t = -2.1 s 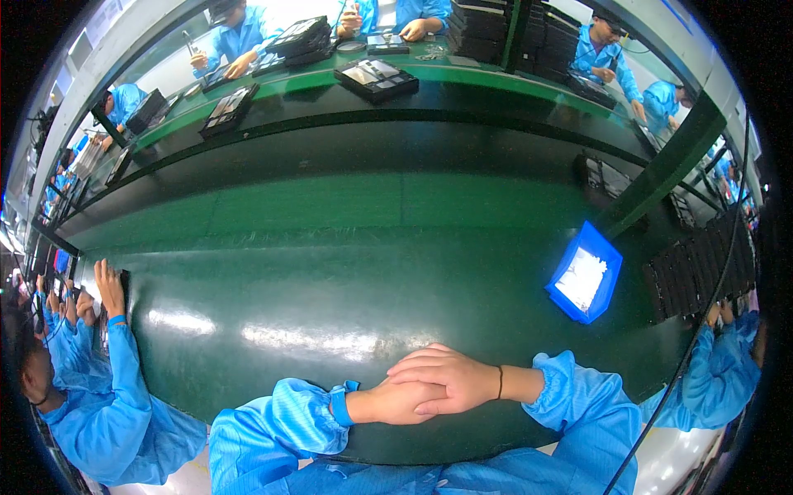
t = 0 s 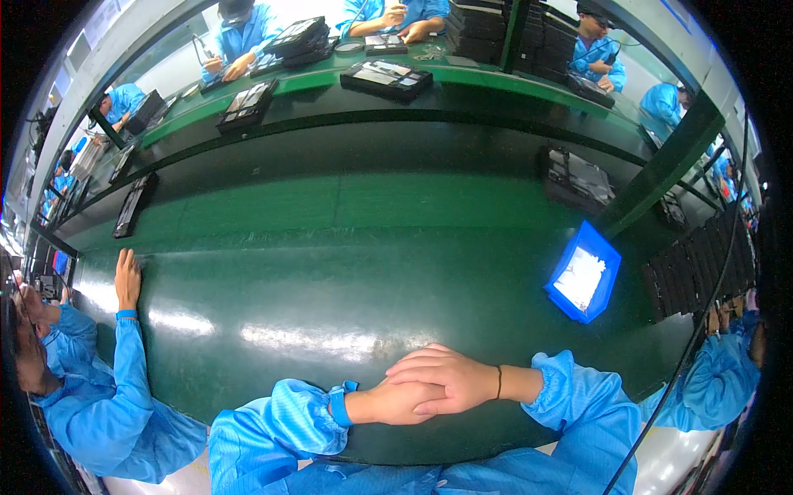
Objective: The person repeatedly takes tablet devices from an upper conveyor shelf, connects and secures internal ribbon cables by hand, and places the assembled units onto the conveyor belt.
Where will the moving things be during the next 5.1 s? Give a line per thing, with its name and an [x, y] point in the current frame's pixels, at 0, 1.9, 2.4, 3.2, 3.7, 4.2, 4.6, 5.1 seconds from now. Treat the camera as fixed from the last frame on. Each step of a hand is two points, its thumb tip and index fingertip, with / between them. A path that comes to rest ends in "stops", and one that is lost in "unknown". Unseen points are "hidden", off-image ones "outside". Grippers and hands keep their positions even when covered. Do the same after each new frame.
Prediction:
open tablet with ribbon cables: [579, 181] [579, 181] [579, 181] [579, 181] [579, 181] [492, 182] [462, 174] [423, 309]

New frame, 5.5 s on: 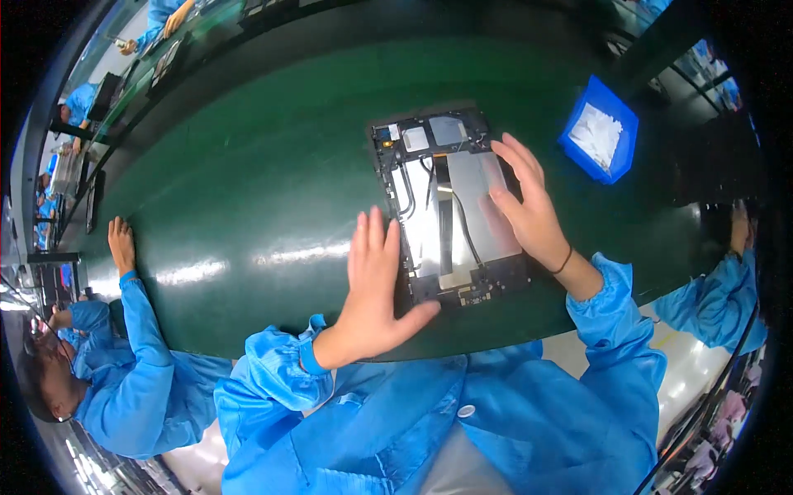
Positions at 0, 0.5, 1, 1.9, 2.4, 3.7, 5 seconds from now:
open tablet with ribbon cables: [449, 208] [436, 206] [433, 203] [445, 209] [439, 208] [441, 210] [448, 212]
left hand: [431, 302]/[393, 218] [418, 280]/[438, 278] [426, 302]/[437, 303] [424, 302]/[444, 306] [429, 308]/[444, 312] [429, 208]/[427, 178] [465, 216]/[461, 214]
right hand: [495, 191]/[497, 147] [463, 257]/[456, 237] [452, 263]/[458, 265] [529, 184]/[532, 175] [463, 267]/[467, 257] [481, 236]/[479, 214] [578, 186]/[579, 175]

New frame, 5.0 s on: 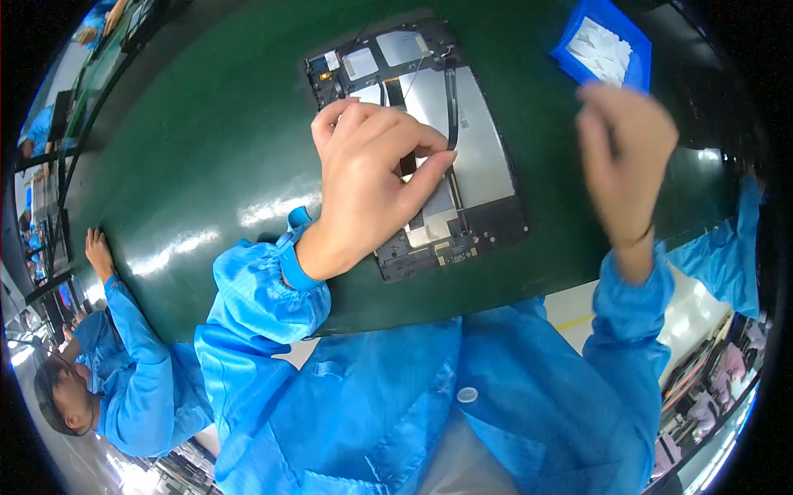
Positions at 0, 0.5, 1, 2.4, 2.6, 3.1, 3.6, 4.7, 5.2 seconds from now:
open tablet with ribbon cables: [419, 151] [417, 152] [415, 149] [413, 153] [414, 152] [416, 152] [402, 137] [209, 31] [178, 54]
left hand: [442, 154]/[436, 153] [447, 155]/[438, 152] [442, 157]/[434, 154] [438, 161]/[432, 156] [438, 160]/[434, 156] [440, 160]/[432, 157] [435, 162]/[430, 98] [441, 215]/[441, 180] [440, 201]/[453, 165]
right hand: [591, 117]/[594, 103] [485, 237]/[477, 220] [483, 234]/[476, 219] [480, 234]/[475, 222] [480, 237]/[475, 222] [477, 241]/[475, 225] [478, 248]/[470, 217] [252, 6]/outside outside

